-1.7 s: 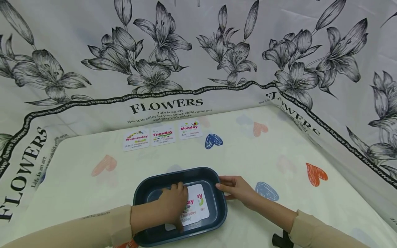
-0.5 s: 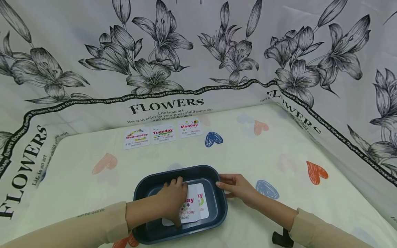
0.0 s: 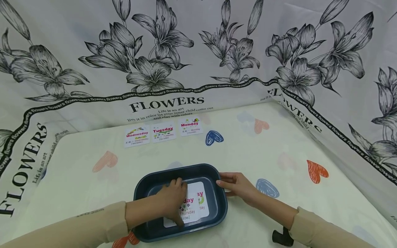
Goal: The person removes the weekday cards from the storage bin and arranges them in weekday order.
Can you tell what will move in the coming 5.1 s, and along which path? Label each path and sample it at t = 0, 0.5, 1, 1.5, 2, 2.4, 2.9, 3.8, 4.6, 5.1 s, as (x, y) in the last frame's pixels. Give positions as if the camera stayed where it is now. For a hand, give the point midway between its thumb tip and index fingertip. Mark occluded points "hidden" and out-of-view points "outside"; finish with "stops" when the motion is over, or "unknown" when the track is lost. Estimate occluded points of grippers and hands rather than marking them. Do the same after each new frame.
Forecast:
Thursday card: (185, 207) (187, 208) (187, 206) (185, 176) (191, 156) (196, 142) (196, 139) (197, 143) (197, 145) (196, 146)
left hand: (181, 208) (184, 209) (186, 207) (183, 176) (190, 156) (194, 142) (194, 142) (195, 143) (198, 142) (190, 133)

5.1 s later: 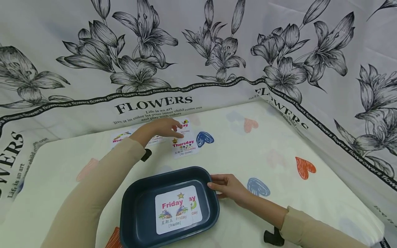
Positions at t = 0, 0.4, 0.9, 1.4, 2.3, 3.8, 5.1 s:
left hand: (178, 133) (173, 140) (166, 150) (155, 161) (156, 185) (174, 212) (181, 213)

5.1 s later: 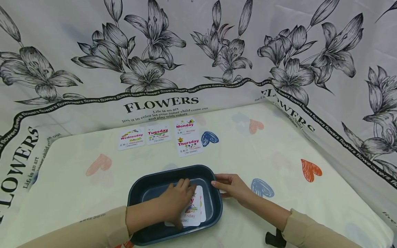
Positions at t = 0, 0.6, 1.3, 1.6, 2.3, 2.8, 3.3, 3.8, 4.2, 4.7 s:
Friday card: (184, 207) (183, 201) (179, 168) (166, 157) (160, 150) stops
left hand: (186, 210) (184, 203) (178, 168) (164, 157) (159, 151) (162, 152) (161, 150) (161, 150) (162, 148) (156, 141)

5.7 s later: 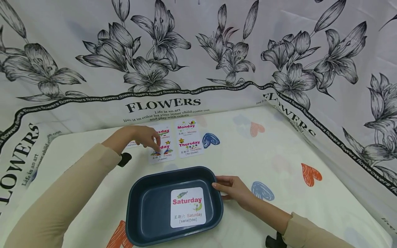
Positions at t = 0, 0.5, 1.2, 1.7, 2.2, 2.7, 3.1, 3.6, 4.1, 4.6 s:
left hand: (155, 151) (161, 159) (178, 182) (186, 199) (191, 205) (191, 208) stops

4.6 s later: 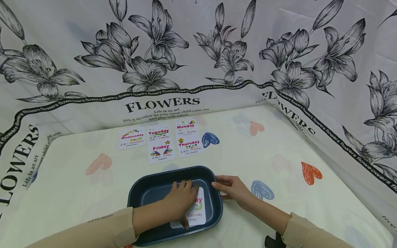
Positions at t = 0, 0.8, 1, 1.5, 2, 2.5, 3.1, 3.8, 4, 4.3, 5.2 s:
Saturday card: (189, 207) (188, 208) (188, 207) (188, 209) (188, 206) (185, 185) (166, 171) (125, 158) (126, 158) (130, 157) (133, 153)
left hand: (190, 210) (191, 209) (191, 208) (190, 210) (188, 209) (186, 187) (165, 173) (121, 161) (122, 160) (125, 160) (130, 156)

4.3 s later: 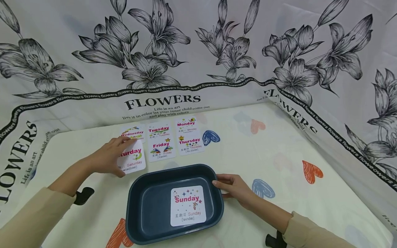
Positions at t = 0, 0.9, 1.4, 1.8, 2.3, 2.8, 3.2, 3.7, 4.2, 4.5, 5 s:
left hand: (125, 158) (130, 154) (131, 153) (131, 154) (132, 147) (131, 151) (147, 157) (170, 161) (183, 177) (188, 187) (192, 195)

